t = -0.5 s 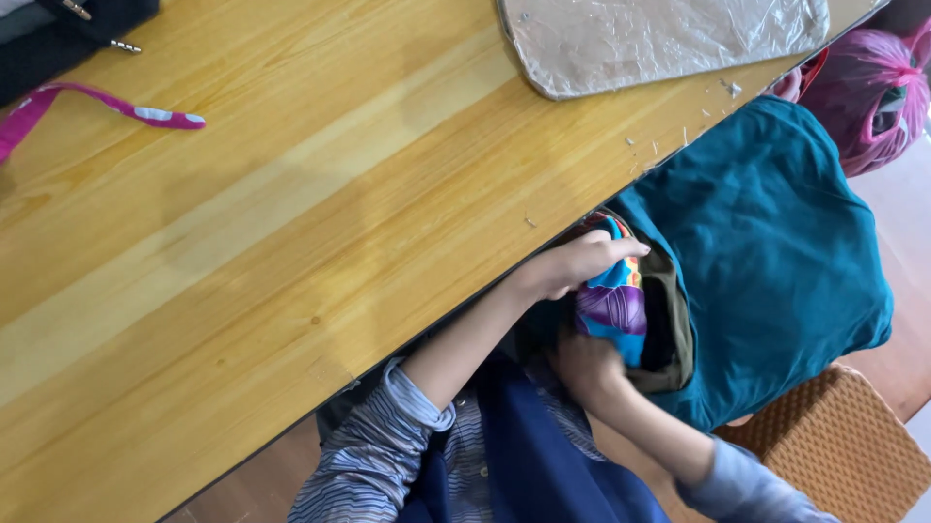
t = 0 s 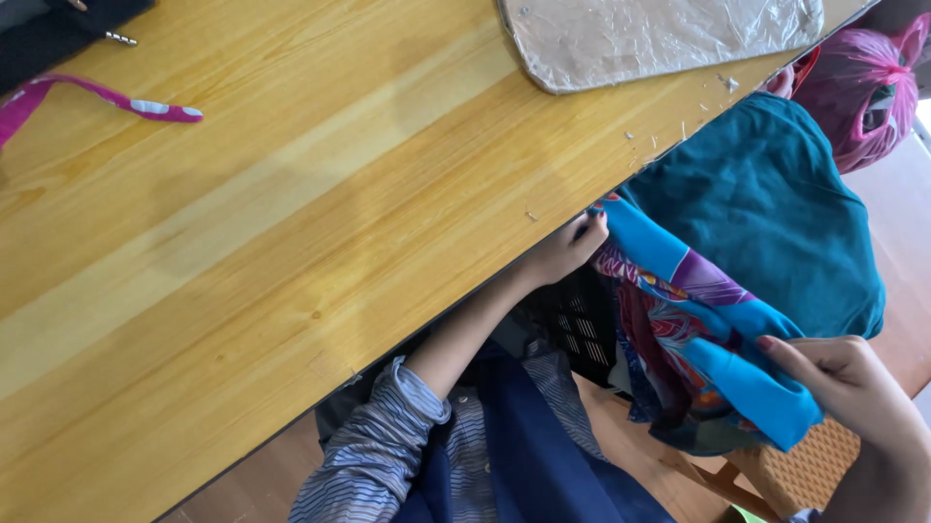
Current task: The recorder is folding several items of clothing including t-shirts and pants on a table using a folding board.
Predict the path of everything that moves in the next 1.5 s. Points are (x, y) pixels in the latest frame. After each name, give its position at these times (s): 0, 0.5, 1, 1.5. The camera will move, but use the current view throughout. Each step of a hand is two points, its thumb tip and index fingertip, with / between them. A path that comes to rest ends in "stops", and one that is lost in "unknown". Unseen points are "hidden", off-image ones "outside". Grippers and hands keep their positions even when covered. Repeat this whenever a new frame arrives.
blue and purple patterned garment: (698, 312) (571, 352) (549, 349) (535, 306)
left hand: (606, 222)/(593, 225) (541, 228)/(534, 209) (545, 352)/(552, 325) (610, 309)/(613, 310)
right hand: (768, 353)/(762, 361) (776, 398)/(735, 383) (586, 387)/(579, 348) (567, 388)/(561, 363)

